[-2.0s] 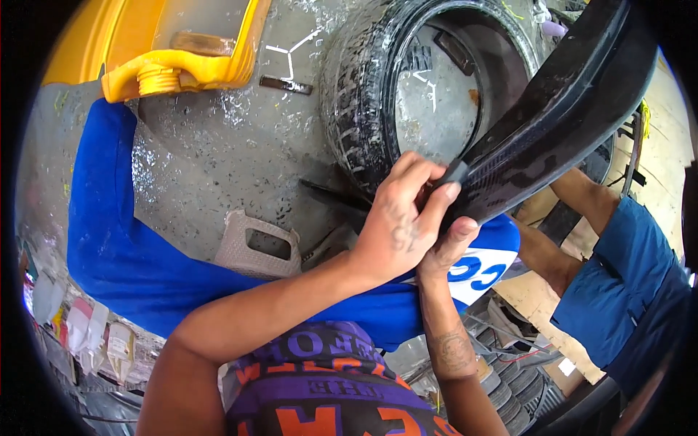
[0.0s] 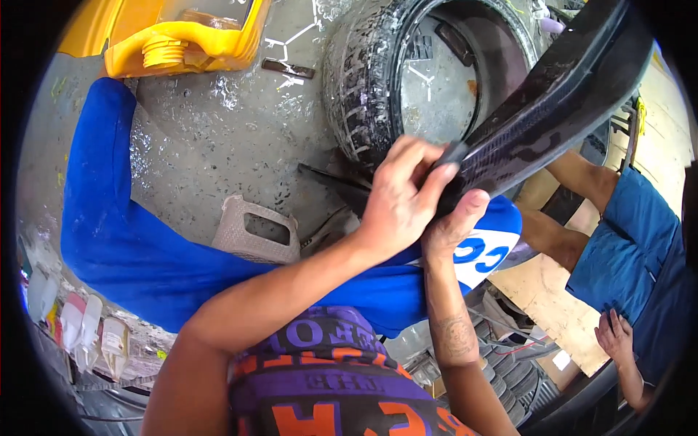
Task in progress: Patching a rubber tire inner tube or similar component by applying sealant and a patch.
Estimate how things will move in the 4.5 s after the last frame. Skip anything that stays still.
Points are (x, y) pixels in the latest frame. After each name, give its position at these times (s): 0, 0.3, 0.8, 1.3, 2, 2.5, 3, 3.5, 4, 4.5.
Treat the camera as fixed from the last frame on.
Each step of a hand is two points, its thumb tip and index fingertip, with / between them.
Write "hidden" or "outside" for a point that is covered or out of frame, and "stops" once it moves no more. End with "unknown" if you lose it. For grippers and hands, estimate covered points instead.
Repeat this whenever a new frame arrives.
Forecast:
long black carbon-fiber bumper lip: (551, 107) (550, 110) (546, 110) (549, 108) (555, 109) (554, 102) (554, 102) (562, 91) (563, 77) (565, 87)
small folded dark sandpaper: (453, 155) (447, 169) (412, 142) (445, 151) (406, 165) (413, 170) (477, 130) (519, 91) (502, 128) (551, 88)
left hand: (448, 170)/(441, 162) (443, 170)/(436, 167) (416, 155)/(411, 157) (442, 159)/(433, 160) (392, 176)/(438, 143) (409, 181)/(409, 144) (471, 147)/(468, 131) (505, 115)/(504, 100) (504, 131)/(505, 111) (531, 104)/(542, 81)
right hand: (483, 196)/(461, 152) (476, 197)/(467, 153) (479, 197)/(474, 151) (485, 199)/(463, 156) (494, 202)/(471, 153) (495, 201)/(475, 151) (479, 203)/(464, 151) (470, 201)/(463, 151) (459, 200)/(460, 157) (463, 207)/(457, 160)

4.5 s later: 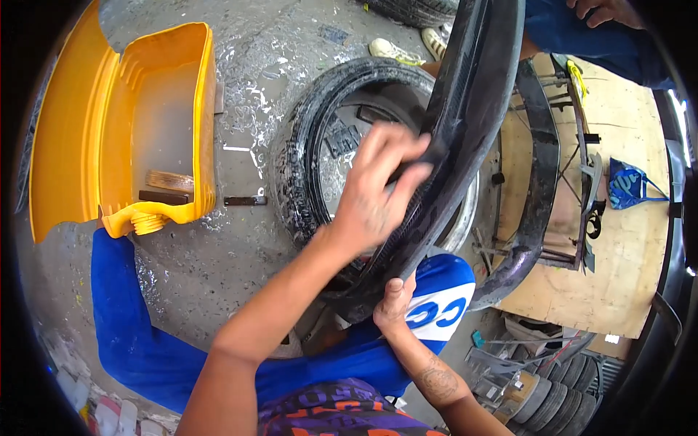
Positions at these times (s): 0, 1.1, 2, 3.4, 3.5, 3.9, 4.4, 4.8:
long black carbon-fiber bumper lip: (464, 125) (442, 124) (428, 138) (419, 159) (416, 157) (416, 151) (419, 150) (420, 141)
small folded dark sandpaper: (432, 150) hidden (433, 123) (437, 125) (433, 120) (418, 148) hidden hidden
flat dark sanding stick: (164, 197) hidden (402, 121) (404, 129) hidden hidden hidden hidden
left hand: (419, 177)/(420, 150) (155, 132)/(153, 126) (407, 138)/(436, 117) (412, 139)/(437, 121) (410, 149)/(435, 129) (401, 155)/(426, 136) (379, 114)/(418, 78) (319, 188)/(394, 170)
right hand: (395, 284)/(395, 238) (382, 283)/(389, 237) (368, 278)/(394, 227) (368, 273)/(399, 225) (367, 276)/(398, 227) (372, 266)/(400, 218) (374, 257)/(402, 214) (375, 253)/(401, 214)

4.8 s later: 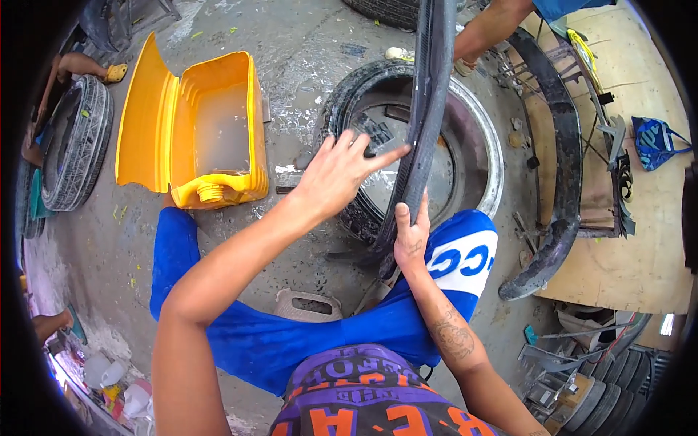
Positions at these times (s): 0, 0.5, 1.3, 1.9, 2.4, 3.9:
long black carbon-fiber bumper lip: (428, 114) (444, 110) (443, 117) (425, 57) stops
small folded dark sandpaper: hidden hidden (404, 170) (301, 214) (310, 228) hidden
left hand: (348, 154)/(401, 132) (232, 126)/(224, 124) (404, 171)/(401, 154) (298, 223)/(295, 212) (306, 239)/(305, 227) (245, 185)/(245, 182)
right hand: (398, 204)/(424, 179) (405, 227)/(422, 200) (413, 210)/(431, 185) (224, 138)/(228, 125) (253, 165)/(249, 152) (291, 198)/(295, 177)

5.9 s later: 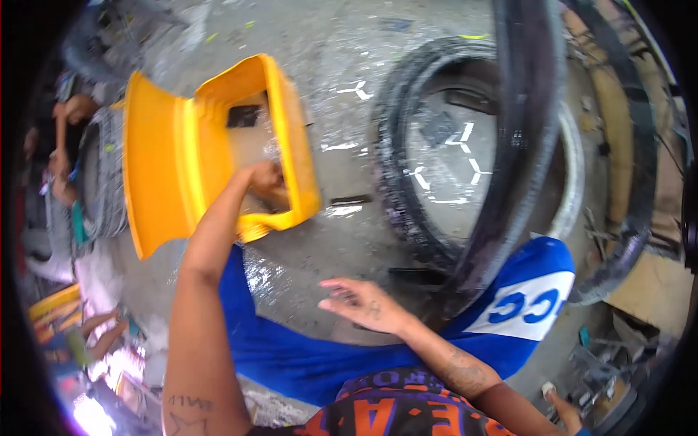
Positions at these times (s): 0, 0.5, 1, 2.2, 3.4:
black sandpaper sheet: hidden (291, 154) (305, 123) hidden hidden
left hand: (284, 186)/(289, 178) (278, 152)/(280, 158) (307, 164)/(297, 154) (280, 152)/(274, 136) (294, 144)/(290, 153)
right hand: (326, 307)/(326, 287) (343, 297)/(347, 280) (351, 294)/(357, 277) (345, 296)/(350, 277) (345, 297)/(352, 279)

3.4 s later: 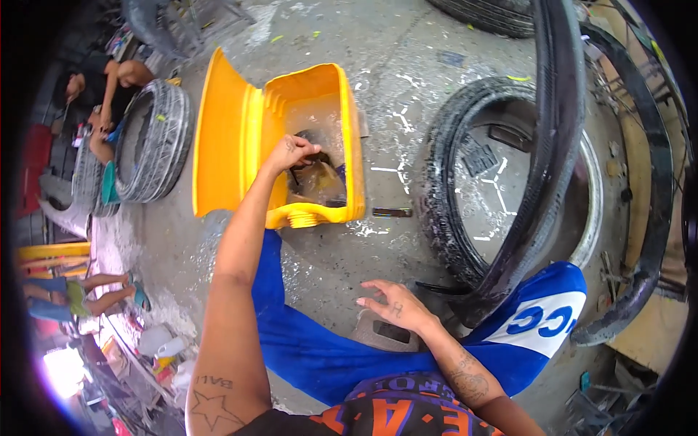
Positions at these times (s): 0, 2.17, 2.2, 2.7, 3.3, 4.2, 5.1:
dark sandpaper piece with tan backing: hidden (367, 90) (345, 106) (347, 139) (350, 176) hidden (383, 253)
left hand: (319, 148)/(313, 157) (304, 168)/(298, 160) (303, 169)/(296, 161) (298, 180)/(297, 175) (327, 162)/(340, 157) (320, 145)/(320, 143) (384, 229)/(385, 237)
right hand: (358, 304)/(364, 287) (372, 86)/(372, 75) (352, 103)/(353, 95) (326, 179)/(330, 177) (356, 171)/(350, 163) (598, 150)/(599, 124) (395, 266)/(399, 239)

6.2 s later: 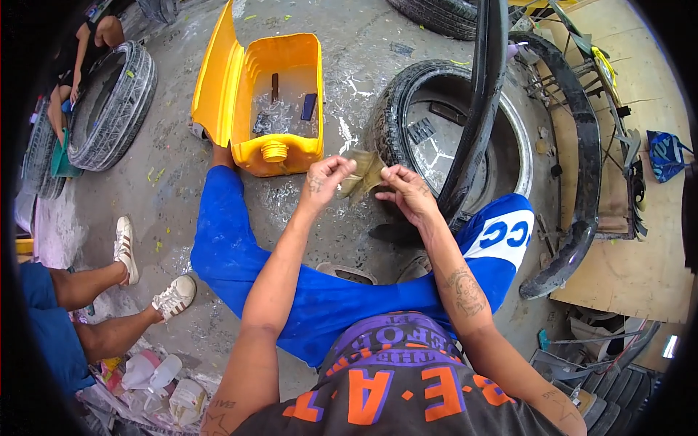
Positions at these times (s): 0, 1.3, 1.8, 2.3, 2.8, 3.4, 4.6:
long black carbon-fiber bumper lip: (482, 114) (482, 114) (482, 114) (482, 114) (481, 109) (489, 113) (505, 121)
dark sandpaper piece with tan backing: (362, 173) (364, 160) (318, 112) (383, 91) (467, 75) (471, 116) (461, 133)
left hand: (354, 167)/(355, 166) (359, 168)/(357, 157) (317, 123)/(320, 117) (276, 109)/(273, 109) (462, 77)/(457, 66) (467, 137)/(466, 127) (451, 146)/(453, 135)
right hand: (385, 171)/(384, 175) (371, 165)/(365, 169) (429, 139)/(429, 120) (521, 102)/(508, 94) (485, 73)/(491, 68) (491, 80)/(492, 72) (498, 78)/(493, 74)

